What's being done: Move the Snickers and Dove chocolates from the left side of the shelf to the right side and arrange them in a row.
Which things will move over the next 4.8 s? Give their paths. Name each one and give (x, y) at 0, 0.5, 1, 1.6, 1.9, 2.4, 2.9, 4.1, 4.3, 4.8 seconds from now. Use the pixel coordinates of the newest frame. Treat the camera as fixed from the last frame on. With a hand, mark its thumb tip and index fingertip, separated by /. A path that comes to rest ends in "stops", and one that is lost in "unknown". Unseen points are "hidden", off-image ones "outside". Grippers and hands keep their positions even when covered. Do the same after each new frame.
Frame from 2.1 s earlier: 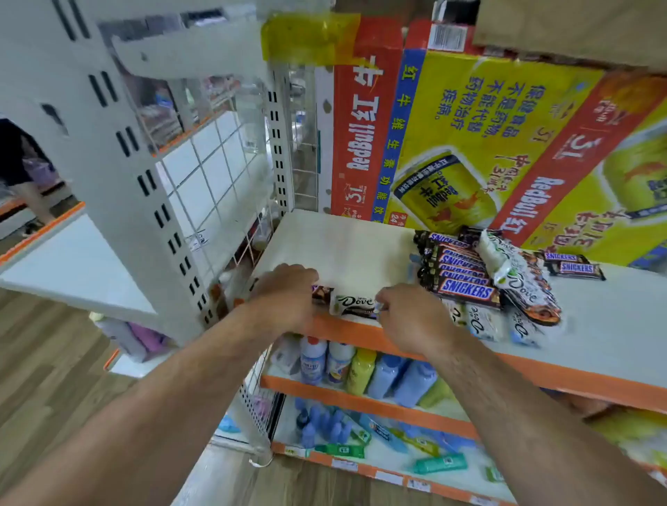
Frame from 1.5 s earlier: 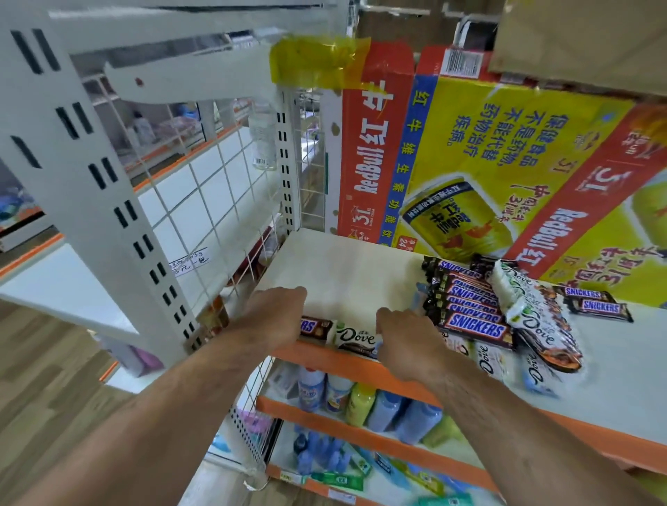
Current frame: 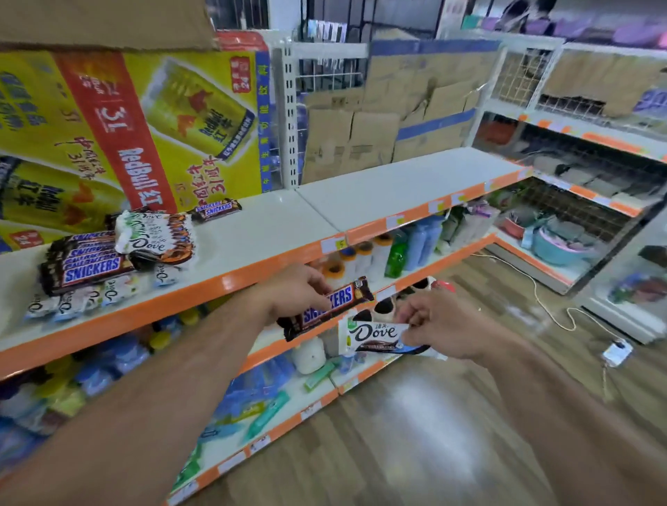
brown Snickers bar: (326, 308) (428, 250) (478, 200) (500, 171) (479, 160) (448, 159) (438, 160) stops
white Dove chocolate bar: (384, 337) (464, 283) (506, 224) (531, 186) (514, 172) (486, 161) (471, 161) (451, 162) (455, 157) (462, 153)
left hand: (330, 306)/(334, 297) (432, 247)/(435, 243) (481, 196)/(486, 193) (507, 164)/(510, 163) (487, 153)/(489, 153) (451, 151)/(453, 152) (443, 155)/(444, 153) (468, 165)/(455, 160) (471, 162)/(457, 158) (469, 166)/(451, 162)
right hand: (402, 343)/(399, 331) (480, 280)/(481, 270) (527, 218)/(525, 211) (557, 176)/(555, 172) (535, 161)/(534, 158) (504, 150)/(504, 148) (489, 150)/(489, 147) (473, 151)/(464, 149) (479, 155)/(470, 152) (474, 165)/(460, 159)

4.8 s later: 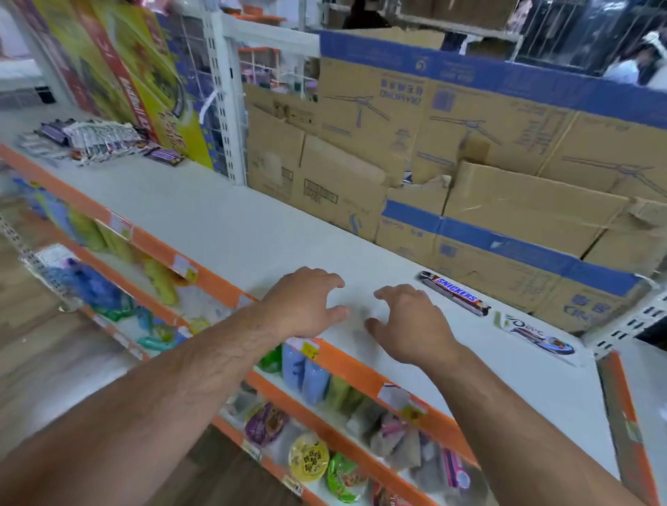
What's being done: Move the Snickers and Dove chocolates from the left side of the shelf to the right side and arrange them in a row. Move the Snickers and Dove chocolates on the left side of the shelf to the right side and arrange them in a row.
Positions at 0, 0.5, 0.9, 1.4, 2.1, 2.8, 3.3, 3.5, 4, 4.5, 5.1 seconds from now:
brown Snickers bar: hidden hidden (46, 135) (46, 135) (46, 135) (45, 136) (36, 135) (30, 140) (33, 176) (75, 243) (253, 339)
white Dove chocolate bar: hidden hidden hidden hidden hidden (67, 135) (38, 147) (23, 151) (1, 191) outside (187, 382)
left hand: (349, 307)/(344, 279) (118, 262)/(125, 242) (33, 215)/(38, 207) outside (1, 132)/(16, 127) (35, 131)/(48, 128) (29, 136)/(35, 131) (26, 140)/(31, 136) (29, 177)/(34, 173) (71, 241)/(79, 239) (252, 338)/(258, 335)
right hand: (366, 318)/(374, 292) (139, 268)/(161, 246) (66, 214)/(81, 205) (9, 167)/(27, 156) (37, 138)/(51, 137) (64, 143)/(69, 132) (39, 150)/(38, 145) (23, 155)/(23, 149) outside outside (178, 407)/(183, 379)

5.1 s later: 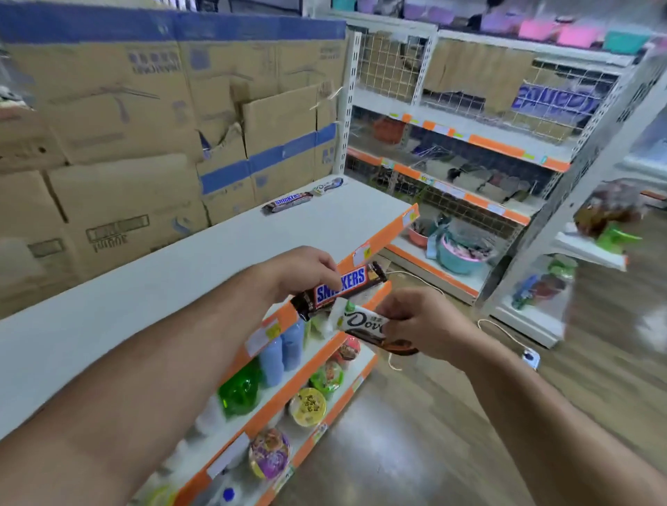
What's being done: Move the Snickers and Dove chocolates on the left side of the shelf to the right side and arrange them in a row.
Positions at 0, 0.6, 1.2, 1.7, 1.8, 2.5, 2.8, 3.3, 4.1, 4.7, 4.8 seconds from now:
brown Snickers bar: (339, 289) (361, 228) (317, 211) (295, 204) stops
white Dove chocolate bar: (374, 328) (398, 241) (359, 216) (344, 208) (343, 208) (343, 200) (330, 193) (326, 192) (332, 189) stops
left hand: (337, 290)/(337, 285) (363, 227)/(363, 223) (321, 205)/(321, 202) (295, 198)/(292, 191) (298, 203)/(295, 195) (305, 203)/(294, 188) (334, 214)/(323, 210) (336, 213)/(323, 210) (330, 221)/(310, 215) (231, 354)/(190, 351) (197, 403)/(151, 405)
right hand: (389, 335)/(376, 324) (412, 237)/(408, 232) (367, 210)/(364, 205) (351, 201)/(346, 198) (350, 202)/(345, 198) (350, 194)/(347, 192) (341, 183)/(333, 185) (341, 189)/(328, 186) (349, 223)/(338, 220) (260, 336)/(227, 325) (230, 374)/(200, 366)

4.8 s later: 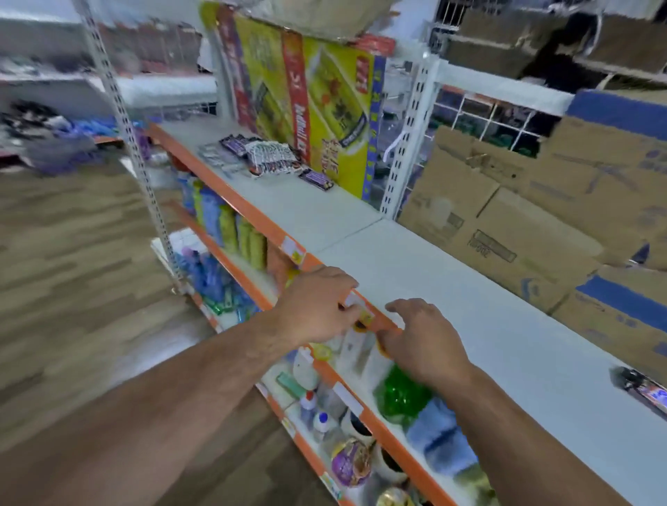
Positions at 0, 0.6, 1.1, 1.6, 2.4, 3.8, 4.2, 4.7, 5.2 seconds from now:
brown Snickers bar: hidden hidden (229, 146) (229, 146) (234, 147) (401, 309) (543, 379) (641, 419) outside
white Dove chocolate bar: hidden hidden (253, 163) (253, 163) (250, 161) (377, 329) (530, 401) outside outside
left hand: (358, 304)/(356, 283) (249, 217)/(249, 205) (231, 166)/(235, 161) (224, 150)/(234, 142) (231, 149)/(236, 142) (399, 303)/(408, 302) (548, 373)/(558, 372) (656, 417)/outside outside
right hand: (380, 325)/(384, 307) (269, 223)/(275, 212) (247, 171)/(251, 168) (245, 158)/(255, 154) (245, 165)/(247, 160) (386, 356)/(389, 339) (544, 435)/(554, 418) outside outside

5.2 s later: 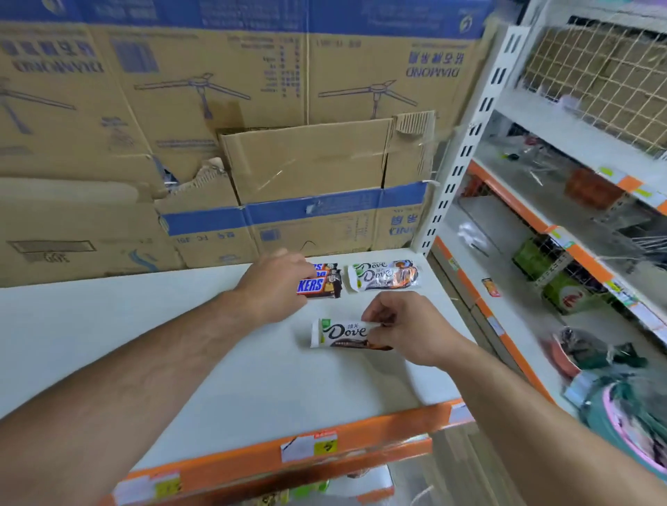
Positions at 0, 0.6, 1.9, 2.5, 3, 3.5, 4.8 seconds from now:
white Dove chocolate bar: (351, 335) (385, 317) (382, 284) (391, 283) stops
left hand: (300, 291)/(313, 276) (318, 342)/(316, 321) (320, 341)/(318, 322) (189, 395)/(188, 356) outside outside outside
right hand: (374, 338)/(368, 326) (406, 317)/(404, 310) (394, 310)/(391, 286) (229, 408)/(235, 362) outside outside outside

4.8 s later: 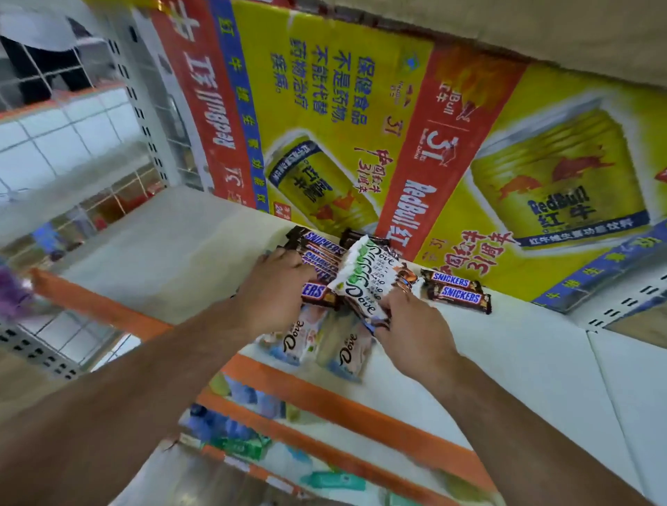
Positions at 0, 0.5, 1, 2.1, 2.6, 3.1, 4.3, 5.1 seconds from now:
brown Snickers bar: (306, 290) (348, 305) (510, 425) outside outside outside outside outside
white Dove chocolate bar: (362, 304) (379, 341) (567, 486) outside outside outside outside outside
left hand: (297, 300)/(313, 277) (342, 310)/(355, 300) (513, 423)/(527, 412) outside outside outside outside outside
right hand: (373, 322)/(382, 307) (395, 346)/(401, 343) (586, 497)/(607, 502) outside outside outside outside outside

